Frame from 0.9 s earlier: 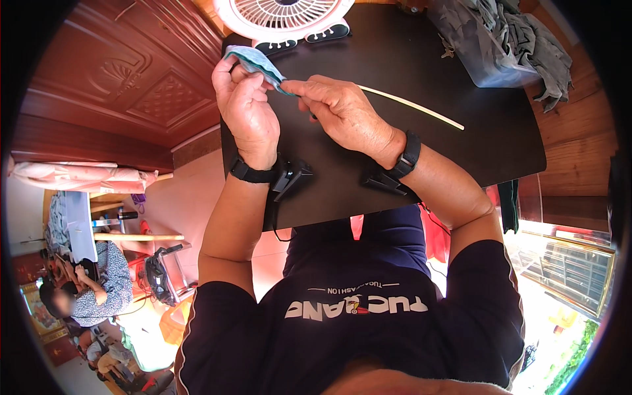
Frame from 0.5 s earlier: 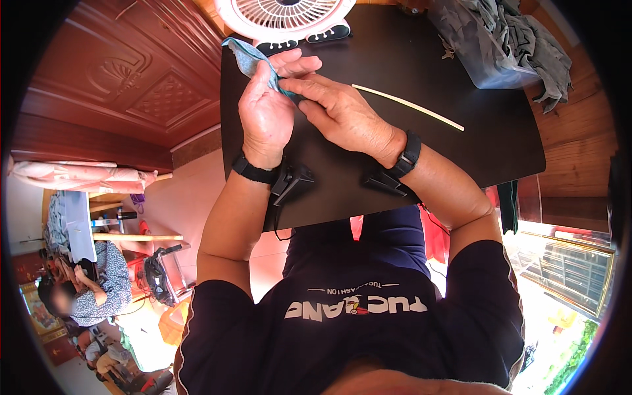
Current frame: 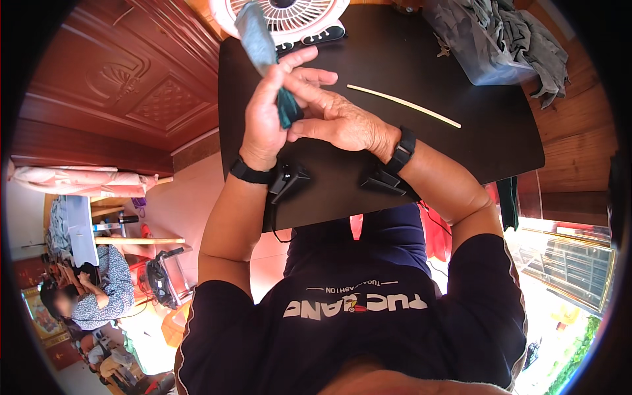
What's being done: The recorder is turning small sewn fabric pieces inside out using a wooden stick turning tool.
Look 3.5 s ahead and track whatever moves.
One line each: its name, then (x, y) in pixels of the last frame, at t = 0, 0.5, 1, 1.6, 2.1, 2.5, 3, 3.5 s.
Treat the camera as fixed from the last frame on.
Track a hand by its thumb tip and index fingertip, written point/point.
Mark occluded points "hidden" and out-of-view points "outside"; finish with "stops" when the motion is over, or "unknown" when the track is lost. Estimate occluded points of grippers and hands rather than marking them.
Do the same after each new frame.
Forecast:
light blue and teal sewn fabric piece: (266, 59) (294, 35) (296, 44) (281, 67) (315, 70) (316, 78) (312, 87) hidden
left hand: (273, 63)/(311, 55) (292, 83)/(290, 78) (306, 91)/(303, 90) (318, 108)/(320, 107) (289, 79)/(305, 74) (292, 78)/(307, 70) (299, 82)/(305, 80) (314, 84)/(314, 80)
right hand: (298, 129)/(274, 77) (323, 102)/(299, 52) (311, 106)/(292, 61) (299, 100)/(292, 86) (306, 82)/(306, 62) (301, 99)/(298, 68) (305, 110)/(303, 88) (303, 129)/(286, 79)

